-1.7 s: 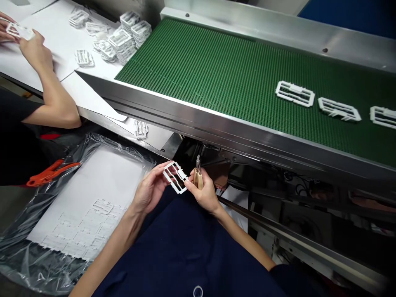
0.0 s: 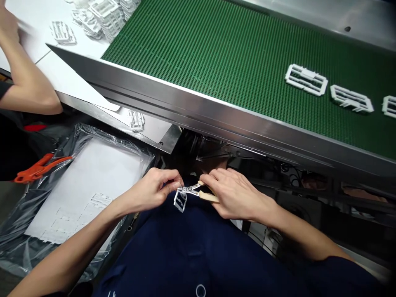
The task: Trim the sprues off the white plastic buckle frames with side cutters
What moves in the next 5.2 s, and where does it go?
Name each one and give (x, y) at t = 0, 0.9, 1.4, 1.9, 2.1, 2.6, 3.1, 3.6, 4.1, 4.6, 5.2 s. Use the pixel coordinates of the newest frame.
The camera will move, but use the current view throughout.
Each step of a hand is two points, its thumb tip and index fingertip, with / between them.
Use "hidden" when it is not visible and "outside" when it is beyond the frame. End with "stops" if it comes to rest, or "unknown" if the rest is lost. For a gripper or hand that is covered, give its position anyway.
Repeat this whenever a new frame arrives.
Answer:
white plastic buckle frame: (180, 200) (184, 200) (180, 193) (179, 192) (177, 193) (178, 191) (179, 193) (180, 195) (181, 188) (179, 175) (180, 166)
side cutters with beige handles: (198, 191) (204, 190) (202, 176) (192, 180) (190, 181) (194, 178) (206, 182) (207, 181) (215, 169) (210, 173) (211, 172)
left hand: (181, 184)/(181, 190) (187, 184)/(184, 190) (185, 174)/(183, 176) (173, 174)/(178, 174) (172, 176)/(176, 180) (169, 176)/(181, 173) (175, 174)/(190, 173) (179, 175)/(194, 178) (178, 169)/(193, 169) (174, 159)/(190, 157) (180, 149)/(190, 149)
right hand: (213, 197)/(203, 187) (224, 192)/(216, 192) (196, 192)/(199, 183) (183, 192)/(187, 185) (180, 193)/(186, 186) (180, 190)/(187, 183) (209, 189)/(207, 178) (218, 187)/(212, 180) (212, 176)/(212, 173) (204, 180)/(205, 176) (198, 178)/(203, 174)

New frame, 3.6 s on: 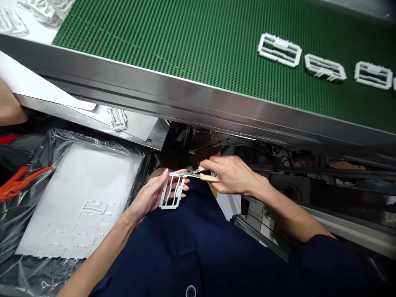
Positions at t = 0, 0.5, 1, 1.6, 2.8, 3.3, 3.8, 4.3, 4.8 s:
white plastic buckle frame: (172, 191) (173, 184) (170, 171) (170, 161) hidden hidden hidden (184, 160) (165, 162)
side cutters with beige handles: (200, 173) (206, 159) (202, 165) (203, 163) hidden hidden outside outside outside
white plastic buckle frame: (280, 50) (280, 50) (280, 50) (280, 50) (280, 50) (280, 50) (280, 50) (280, 50) (282, 7)
left hand: (169, 171)/(186, 172) (167, 165)/(184, 162) (162, 155)/(179, 151) (167, 143)/(178, 143) unknown
right hand: (212, 178)/(204, 171) (204, 167)/(204, 164) (196, 173)/(197, 169) (189, 171)/(195, 166) unknown

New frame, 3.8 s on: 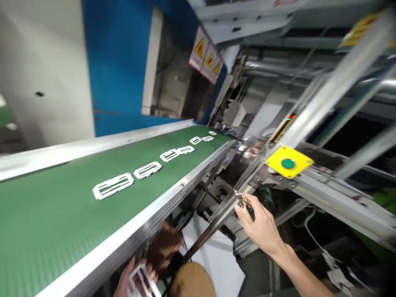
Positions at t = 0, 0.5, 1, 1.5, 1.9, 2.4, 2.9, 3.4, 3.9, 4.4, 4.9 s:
side cutters with beige handles: (244, 205) (109, 174) (93, 170) outside outside outside outside outside outside outside outside
white plastic buckle frame: (113, 186) (113, 186) (100, 191) outside outside outside outside outside outside outside outside
right hand: (241, 205)/(242, 195) (121, 175)/(131, 178) (99, 185)/(108, 179) outside outside outside outside outside outside outside outside

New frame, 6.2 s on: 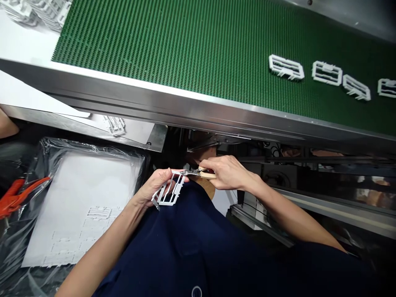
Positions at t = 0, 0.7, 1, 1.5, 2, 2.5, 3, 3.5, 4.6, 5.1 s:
side cutters with beige handles: (200, 172) (196, 169) (195, 168) (193, 165) (192, 165) (191, 167) (190, 168) (189, 168) (178, 163) (182, 159)
white plastic buckle frame: (171, 188) (171, 183) (170, 181) (169, 180) (168, 180) (166, 181) (165, 183) (165, 184) (161, 181) (170, 176)
left hand: (172, 169)/(185, 174) (170, 161)/(185, 164) (169, 160)/(184, 162) (168, 158)/(184, 161) (166, 158)/(181, 160) (163, 158)/(180, 162) (163, 160)/(179, 162) (163, 161)/(179, 163) (158, 159)/(173, 162) (140, 167)/(160, 166)
right hand: (212, 175)/(205, 173) (199, 171)/(200, 167) (199, 169)/(200, 165) (199, 165)/(198, 162) (199, 166)/(197, 162) (195, 168)/(195, 163) (196, 168)/(195, 164) (196, 167)/(196, 165) (171, 174)/(177, 170) (172, 171)/(175, 166)

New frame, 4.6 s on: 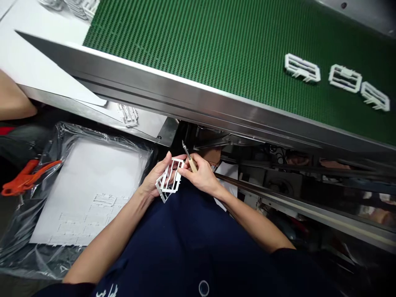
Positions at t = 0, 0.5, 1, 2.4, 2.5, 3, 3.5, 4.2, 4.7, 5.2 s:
white plastic buckle frame: (161, 190) (159, 186) (150, 175) (105, 129) (107, 142) (138, 171) (148, 175) (143, 174) (146, 186) (157, 184)
side cutters with beige handles: (190, 159) (194, 155) (160, 158) (181, 155) (184, 149) (192, 141) (192, 149) (202, 149) (180, 183) (194, 190)
white plastic buckle frame: (172, 175) (181, 171) (152, 170) (105, 129) (107, 142) (138, 171) (148, 175) (143, 174) (146, 186) (157, 184)
white plastic buckle frame: (129, 116) (129, 116) (129, 116) (123, 116) (131, 129) (167, 169) (176, 177) (177, 168) (169, 195) (174, 200)
left hand: (171, 152)/(185, 158) (151, 160)/(170, 160) (147, 155)/(153, 152) (122, 125)/(120, 131) (126, 138)/(123, 143) (155, 176)/(154, 181) (163, 180)/(160, 186) (159, 171)/(158, 174) (163, 187)/(164, 192) (174, 189)/(171, 195)
right hand: (182, 168)/(188, 166) (183, 166)/(186, 162) (156, 169)/(156, 164) (174, 162)/(177, 160) (175, 155)/(180, 155) (183, 153)/(186, 153) (184, 164)/(188, 159) (189, 161)/(196, 157) (177, 193)/(178, 189) (206, 192)/(199, 185)

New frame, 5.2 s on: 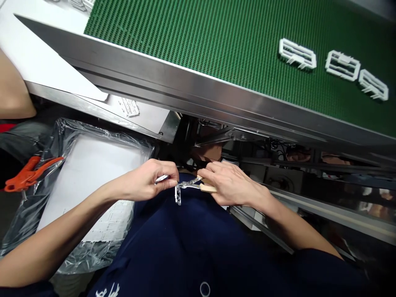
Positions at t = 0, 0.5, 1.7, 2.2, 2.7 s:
white plastic buckle frame: (161, 178) (167, 178) (170, 174) stops
side cutters with beige handles: (198, 184) (199, 185) (206, 160) (213, 156) (203, 156)
white plastic buckle frame: (161, 178) (167, 178) (171, 172) stops
white plastic buckle frame: (178, 194) (181, 195) (191, 167) (188, 163) (184, 165)
left hand: (178, 183)/(175, 189) (181, 184)/(179, 189) (186, 160)/(182, 162) (183, 156)/(179, 157) (182, 151)/(181, 156)
right hand: (209, 187)/(203, 180) (215, 184)/(208, 183) (194, 167)/(199, 166) (202, 164)/(203, 163) (190, 167)/(195, 161)

